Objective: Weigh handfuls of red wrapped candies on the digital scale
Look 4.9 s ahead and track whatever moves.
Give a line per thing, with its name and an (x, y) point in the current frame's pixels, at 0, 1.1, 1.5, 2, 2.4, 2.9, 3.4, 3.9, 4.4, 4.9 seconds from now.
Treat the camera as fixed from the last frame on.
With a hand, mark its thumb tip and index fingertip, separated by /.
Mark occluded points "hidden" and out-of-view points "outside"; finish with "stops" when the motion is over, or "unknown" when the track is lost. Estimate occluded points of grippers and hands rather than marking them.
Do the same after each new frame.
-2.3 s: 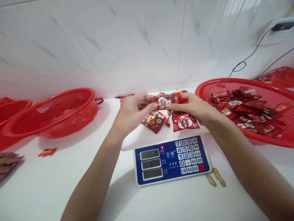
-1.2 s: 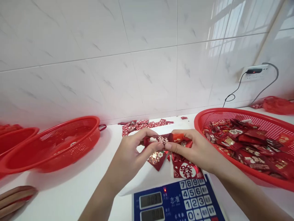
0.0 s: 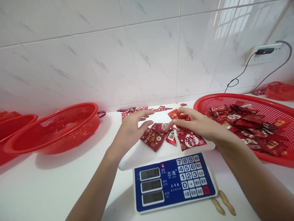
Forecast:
small orange-red packet: (174, 114) (160, 120) (158, 119) hidden hidden hidden hidden hidden hidden hidden
red packet with white edges and round emblem: (191, 140) (185, 139) (184, 139) (174, 130) (163, 122) (157, 118) (163, 121) stops
red candy with round white emblem: hidden hidden hidden (184, 115) (192, 107) (191, 107) (176, 109) (170, 115) (168, 117) (211, 101)
left hand: (152, 121)/(155, 115) (160, 122)/(153, 122) (158, 120)/(150, 121) (173, 128)/(167, 125) (165, 123)/(157, 117) (153, 119)/(152, 114) (162, 121)/(159, 116) (167, 126)/(167, 119) (168, 125)/(165, 121) (162, 129)/(158, 117)
right hand: (169, 124)/(171, 122) (161, 124)/(167, 127) (161, 122)/(167, 124) (167, 108)/(166, 112) (176, 99)/(177, 103) (177, 107)/(177, 103) (169, 108)/(171, 109) (164, 117)/(166, 117) (163, 122)/(165, 120) (201, 109)/(205, 111)

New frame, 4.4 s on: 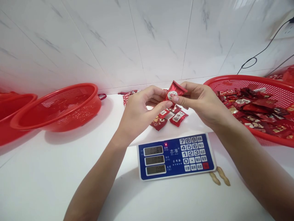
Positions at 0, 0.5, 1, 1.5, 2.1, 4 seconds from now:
red packet with white edges and round emblem: (166, 102) (166, 102) (166, 102) (153, 101) (135, 99) (45, 169)
shiny red candy with rectangular white label: (178, 117) (178, 117) (178, 117) (187, 116) (156, 98) hidden
red candy with round white emblem: (175, 93) (226, 77) hidden hidden hidden hidden
left hand: (174, 102)/(170, 98) (167, 107)/(162, 95) (178, 127)/(179, 106) (175, 114)/(177, 113) (148, 103)/(148, 103) unknown
right hand: (170, 97)/(171, 97) (212, 86)/(216, 88) (196, 119)/(194, 111) (172, 191)/(165, 182) (168, 179)/(158, 176) (262, 66)/(258, 66)

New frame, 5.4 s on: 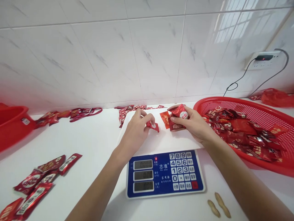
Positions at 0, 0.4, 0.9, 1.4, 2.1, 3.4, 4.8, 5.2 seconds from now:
orange-red packet with gold lettering: (165, 119) (162, 123) (151, 119) (153, 137) stops
red candy with round white emblem: (181, 112) (178, 115) (178, 112) (173, 120) (177, 118) (176, 118) (164, 127) (158, 128)
maroon candy with white emblem: (176, 126) (174, 129) (173, 127) (171, 137) (175, 134) (174, 134) (176, 144) (173, 141)
left hand: (146, 125)/(153, 125) (161, 130)/(159, 124) (151, 121)/(151, 124) (161, 123)/(161, 125) (161, 122)/(157, 124) (162, 122)/(155, 125) (158, 127)/(158, 124) (157, 127)/(153, 131)
right hand: (167, 118)/(168, 111) (163, 124)/(165, 114) (167, 116)/(170, 114) (162, 132)/(167, 128) (161, 127)/(169, 126) (163, 127)/(170, 125) (158, 139)/(166, 139) (159, 133)/(164, 137)

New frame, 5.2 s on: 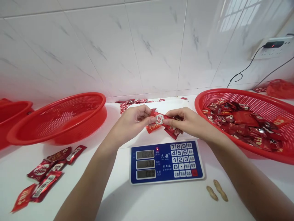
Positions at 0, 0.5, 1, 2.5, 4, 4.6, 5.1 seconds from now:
red candy with round white emblem: (158, 118) (158, 119) (150, 116) hidden hidden hidden hidden
maroon candy with white emblem: (173, 131) (173, 130) (178, 103) (167, 112) (164, 126) (163, 110) (154, 114)
left hand: (157, 118)/(153, 122) (158, 118)/(154, 122) (146, 119)/(146, 122) (158, 115)/(160, 116) (164, 133)/(152, 145) (157, 114)/(152, 127) (152, 118)/(141, 126)
right hand: (160, 124)/(164, 127) (161, 121)/(163, 127) (174, 108)/(174, 95) (165, 112)/(162, 109) (165, 135)/(162, 125) (167, 113)/(164, 108) unknown

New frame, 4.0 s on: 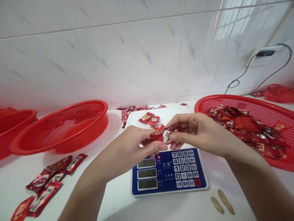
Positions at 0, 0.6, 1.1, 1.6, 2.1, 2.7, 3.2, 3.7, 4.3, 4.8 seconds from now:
maroon candy with white emblem: (165, 134) (164, 118) (155, 122) (159, 125) stops
red and gold square packet: hidden hidden hidden hidden (234, 93) (175, 117) (178, 117) (178, 116) (187, 108) (186, 109)
maroon packet with white emblem: hidden hidden hidden hidden (232, 78) (169, 106) (169, 106) (171, 106) (184, 98) (183, 98)
small shiny red candy: hidden hidden hidden hidden hidden (160, 120) (159, 121) (158, 122) (147, 118) (148, 119)
small red candy with white print: hidden hidden hidden hidden hidden (166, 134) (163, 135) (164, 135) (172, 121) (171, 122)
left hand: (166, 142)/(154, 154) (158, 122)/(154, 135) (154, 125)/(143, 134) (155, 121)/(142, 134) (156, 120)/(154, 124) (161, 125)/(159, 128) (164, 123)/(161, 126) (161, 122)/(164, 121) (149, 117)/(149, 120) (149, 117)/(150, 119)
right hand: (167, 145)/(164, 134) (168, 121)/(165, 117) unknown

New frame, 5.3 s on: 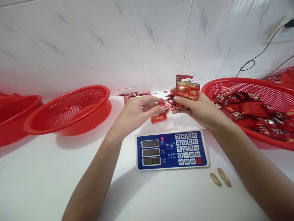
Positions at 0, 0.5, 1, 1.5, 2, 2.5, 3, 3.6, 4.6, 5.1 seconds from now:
red and gold square packet: (188, 91) (192, 90) (186, 94) (177, 102) (174, 109) (169, 102) (172, 116) (170, 119) hidden hidden
maroon packet with white emblem: (184, 79) (191, 76) (183, 81) (170, 91) (160, 102) (151, 93) (159, 119) stops
small red candy with white print: (168, 103) (162, 97) (166, 101) hidden hidden hidden hidden hidden hidden hidden
left hand: (164, 106)/(163, 104) (160, 104)/(158, 99) (165, 104)/(162, 97) (159, 98)/(156, 100) (166, 102)/(163, 104) (155, 95)/(151, 93) (143, 86)/(142, 87) (161, 95)/(162, 96) (147, 84)/(147, 89) (157, 86)/(166, 90)
right hand: (170, 98)/(171, 94) (174, 94)/(175, 89) (169, 99)/(169, 96) (162, 105)/(162, 110) (159, 117)/(161, 118) (168, 100)/(166, 98) (177, 94)/(174, 87) (160, 113)/(158, 109) unknown

